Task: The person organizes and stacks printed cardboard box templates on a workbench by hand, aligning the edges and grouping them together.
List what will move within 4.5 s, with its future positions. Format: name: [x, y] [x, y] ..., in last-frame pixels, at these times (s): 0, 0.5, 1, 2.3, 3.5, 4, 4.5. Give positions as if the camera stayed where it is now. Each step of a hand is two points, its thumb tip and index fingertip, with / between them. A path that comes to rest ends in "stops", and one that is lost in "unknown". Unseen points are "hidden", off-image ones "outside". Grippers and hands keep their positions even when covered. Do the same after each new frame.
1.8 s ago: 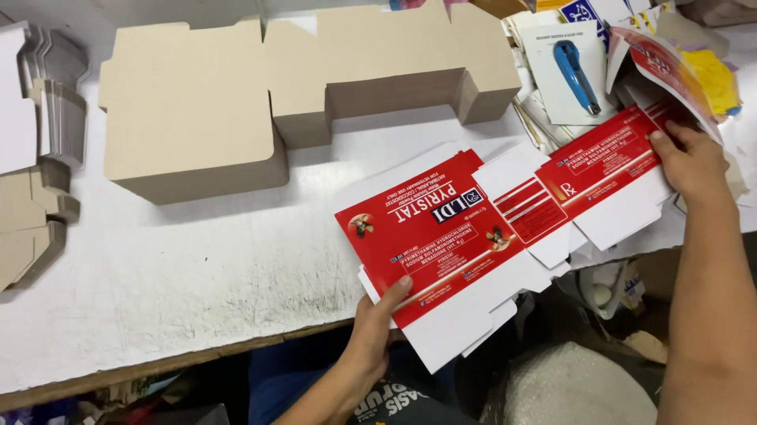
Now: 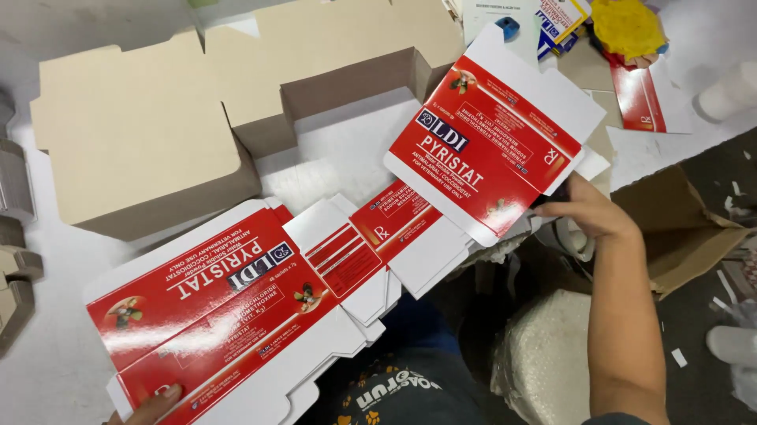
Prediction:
stack of long unfolded box templates: hidden [320, 288] [320, 316] [326, 317] hidden hidden hidden
single folded red Pyristat carton: [494, 136] [510, 146] [533, 128] [528, 11] stops
black smartphone: [554, 198] [554, 198] [554, 198] [554, 198] [551, 162] [523, 156] [525, 152]
right hand: [541, 208]/[542, 161] [588, 116]/[594, 107] [601, 58]/[603, 53] [581, 70]/[575, 58] [557, 193]/[553, 147] [558, 187]/[554, 143] [487, 190]/[497, 165]

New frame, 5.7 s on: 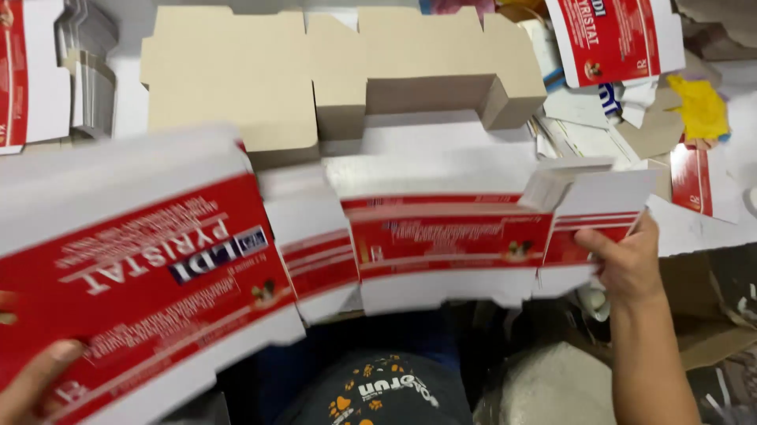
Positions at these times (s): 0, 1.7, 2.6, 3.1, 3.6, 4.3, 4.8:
stack of long unfolded box templates: [313, 260] [314, 302] [297, 266] [280, 196] [305, 235] [286, 222] [287, 203]
left hand: [84, 349]/[66, 318] [30, 397]/[2, 376] [47, 373]/[9, 354] [86, 269]/[9, 205] [77, 322]/[52, 299] [61, 257]/outside [3, 277]/outside
right hand: [576, 244]/[585, 217] [580, 292]/[570, 271] [563, 243]/[560, 227] [518, 213]/[538, 175] [543, 242]/[556, 221] [531, 227]/[559, 173] [550, 220]/[556, 180]

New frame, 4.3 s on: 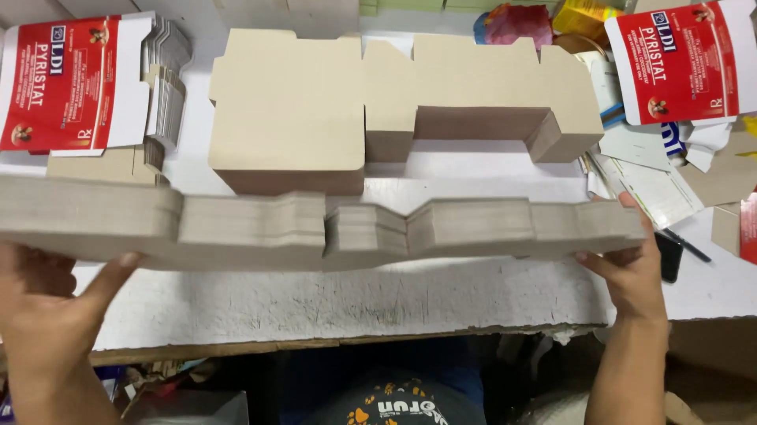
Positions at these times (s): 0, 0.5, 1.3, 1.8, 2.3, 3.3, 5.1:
stack of long unfolded box templates: [331, 230] [334, 212] [330, 219] [327, 223] [311, 214] [314, 203] [386, 65]
left hand: [128, 248]/[54, 205] [78, 263]/[70, 241] outside/[15, 166] [24, 181]/[35, 159] [110, 262]/[80, 196] [149, 262]/[128, 228] [205, 71]/[200, 115]
right hand: [583, 255]/[619, 199] [606, 249]/[616, 207] [585, 243]/[605, 193] [531, 240]/[560, 163] [472, 239]/[519, 160] [492, 241]/[532, 169] unknown

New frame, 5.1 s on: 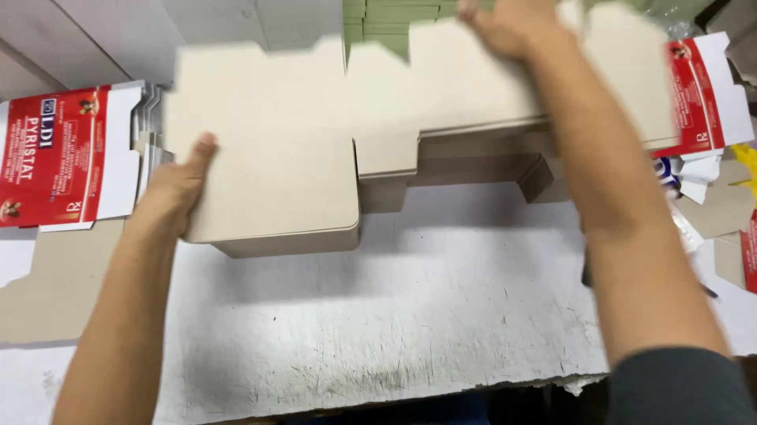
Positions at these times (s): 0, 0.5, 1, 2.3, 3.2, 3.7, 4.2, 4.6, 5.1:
stack of long unfolded box templates: [378, 116] [373, 130] [374, 139] stops
left hand: [205, 134]/[199, 173] [218, 144]/[209, 175] [227, 146]/[206, 170] [225, 254]/[181, 209] [235, 241]/[208, 228] [233, 239]/[214, 223] [232, 241]/[211, 232] [185, 201]/[195, 200] [199, 201]/[185, 189]

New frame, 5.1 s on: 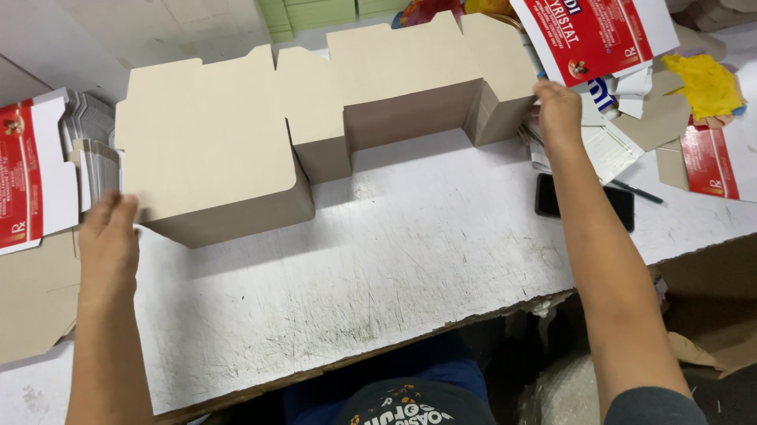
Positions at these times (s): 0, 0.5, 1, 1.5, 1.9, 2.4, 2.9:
stack of folded red Pyristat cartons: [45, 213] [45, 213] [45, 213] [45, 213] [45, 213] [45, 213] outside
left hand: [128, 197]/[113, 188] [222, 73]/[173, 38] [227, 80]/[196, 65] [84, 189]/[79, 182] [127, 232]/[154, 211] outside outside
right hand: [540, 83]/[537, 80] outside [370, 31]/[373, 8] [562, 67]/[544, 70] [549, 112]/[546, 101] [482, 202]/[478, 192] [476, 205]/[474, 195]

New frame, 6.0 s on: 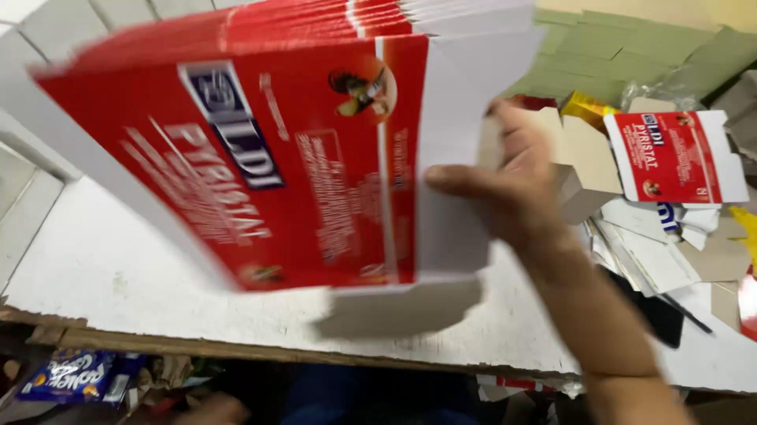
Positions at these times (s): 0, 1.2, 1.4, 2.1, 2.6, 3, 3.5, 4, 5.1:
stack of folded red Pyristat cartons: [307, 153] [438, 259] [427, 273] [421, 264] [429, 242] [456, 127] [440, 136] [446, 142] [446, 142]
left hand: [129, 409]/[38, 378] [337, 300]/[340, 267] [334, 312]/[341, 254] [355, 307]/[347, 289] [359, 274]/[349, 255] [377, 91]/[367, 101] [381, 106]/[345, 119] [339, 79]/[340, 100] [482, 320]/[478, 292]
right hand: [432, 182]/[436, 122] [577, 279]/[609, 193] [571, 279]/[580, 204] [561, 286]/[564, 257] [564, 256]/[573, 231] [579, 115]/[592, 102] [527, 129]/[544, 127] [579, 156]/[617, 140] unknown

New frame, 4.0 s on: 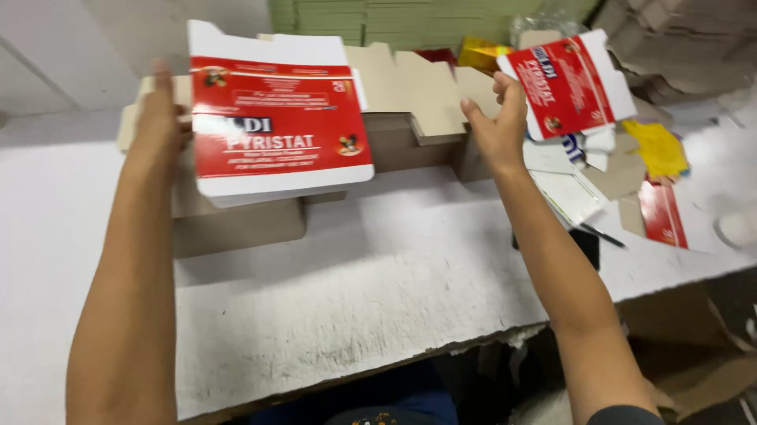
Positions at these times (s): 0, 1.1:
left hand: [163, 73]/[184, 96] [412, 301]/[402, 273]

